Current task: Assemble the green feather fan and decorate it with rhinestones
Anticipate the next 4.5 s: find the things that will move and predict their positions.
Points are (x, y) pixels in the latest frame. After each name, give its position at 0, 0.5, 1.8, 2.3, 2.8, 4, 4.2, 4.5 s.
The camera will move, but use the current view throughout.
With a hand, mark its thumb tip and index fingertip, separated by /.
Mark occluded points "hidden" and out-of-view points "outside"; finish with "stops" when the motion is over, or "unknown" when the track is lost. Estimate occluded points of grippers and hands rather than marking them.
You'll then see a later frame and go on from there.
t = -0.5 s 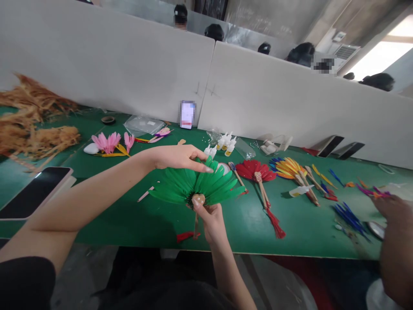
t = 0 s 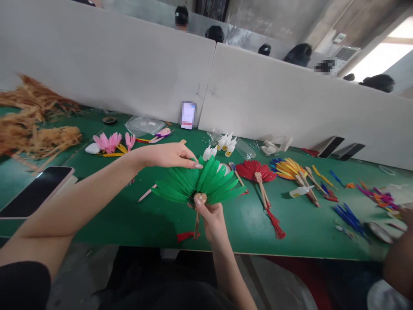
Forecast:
left hand: (201, 168)/(193, 173) (199, 169)/(195, 169) (196, 160)/(207, 150) (195, 160)/(202, 157) (195, 158)/(202, 153) (201, 162)/(208, 150) (198, 154)/(204, 147) (203, 163)/(208, 152)

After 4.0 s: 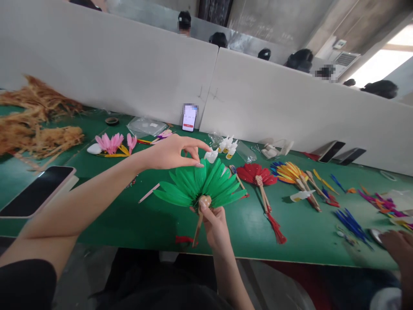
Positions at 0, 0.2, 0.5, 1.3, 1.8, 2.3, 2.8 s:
green feather fan with wooden handle: (201, 189) (202, 188) (201, 188) (204, 188) (206, 188) (212, 187) (211, 178)
pink tweezers: (149, 193) (149, 193) (149, 193) (149, 193) (149, 193) (149, 193) (153, 182)
left hand: (202, 165)/(210, 153) (200, 157)/(206, 150) (205, 165)/(210, 155) (203, 173)/(211, 152) (203, 176)/(212, 155) (164, 167)/(162, 167) (155, 187)/(150, 193)
right hand: (201, 204)/(200, 203) (202, 202)/(201, 205) (202, 202)/(201, 204) (202, 202)/(201, 202) (203, 202)/(203, 200) (206, 203)/(207, 202) (202, 192)/(206, 193)

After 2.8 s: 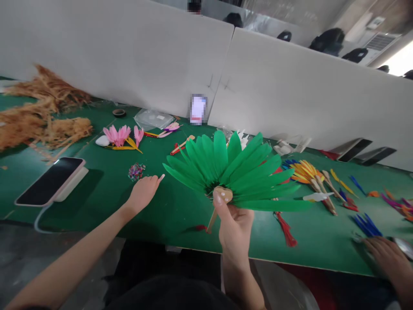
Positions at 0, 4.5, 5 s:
green feather fan with wooden handle: (223, 179) (240, 197) (242, 199)
pink tweezers: (159, 179) hidden (173, 252)
right hand: (213, 194)/(218, 195) (204, 220)/(207, 214) (203, 223)/(206, 210)

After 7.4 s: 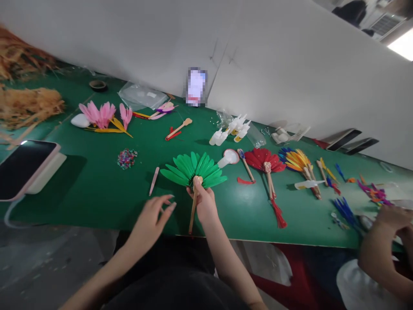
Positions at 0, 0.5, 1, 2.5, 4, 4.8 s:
green feather fan with wooden handle: (196, 175) (190, 173) (185, 177) stops
left hand: (171, 205)/(172, 198) (191, 207)/(186, 219) (172, 218)/(173, 211) (173, 153)/(168, 154) (184, 160)/(178, 159) (189, 167)/(185, 164)
right hand: (195, 179)/(197, 181) (194, 177)/(191, 180) (216, 188)/(213, 178) (185, 181)/(189, 169) (187, 183)/(189, 175) (186, 182)/(187, 176)

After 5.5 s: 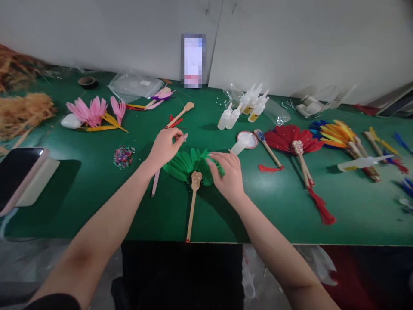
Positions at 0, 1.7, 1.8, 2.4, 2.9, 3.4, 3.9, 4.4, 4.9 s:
pink tweezers: (156, 182) (156, 182) (156, 182) (156, 182) (156, 182) (156, 182) (152, 179) (137, 174) (209, 180)
left hand: (186, 137)/(183, 142) (210, 213)/(215, 185) (206, 209)/(211, 182) (200, 203)/(201, 174) (200, 202)/(200, 172) (166, 140)/(162, 139) (151, 192)/(142, 196) (130, 193)/(123, 193) (203, 212)/(193, 208)
right hand: (209, 162)/(207, 159) (246, 156)/(250, 151) (240, 159)/(245, 152) (200, 199)/(200, 172) (201, 196)/(202, 173) (273, 132)/(280, 125) (274, 140)/(283, 131) (292, 142)/(295, 135) (223, 176)/(201, 190)

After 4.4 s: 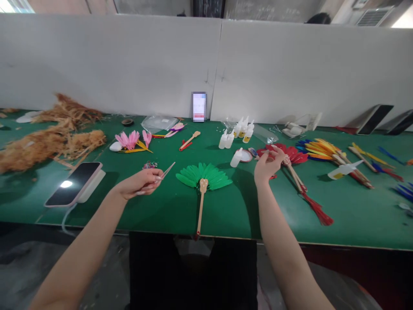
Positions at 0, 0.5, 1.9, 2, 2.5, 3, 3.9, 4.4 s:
pink tweezers: (165, 173) (213, 173) (245, 135) (246, 137) (255, 150) (260, 152) (245, 141) (245, 139)
left hand: (163, 181)/(158, 182) (209, 185)/(203, 185) (204, 115)/(205, 144) (212, 124)/(203, 143) (195, 119)/(209, 137) (209, 139)/(229, 124) (200, 127)/(214, 93) (201, 125)/(215, 85)
right hand: (270, 150)/(273, 146) (219, 163)/(208, 180) (264, 112)/(242, 153) (259, 116)/(238, 152) (275, 130)/(244, 162) (278, 135)/(247, 174) (263, 120)/(234, 162) (264, 118)/(233, 159)

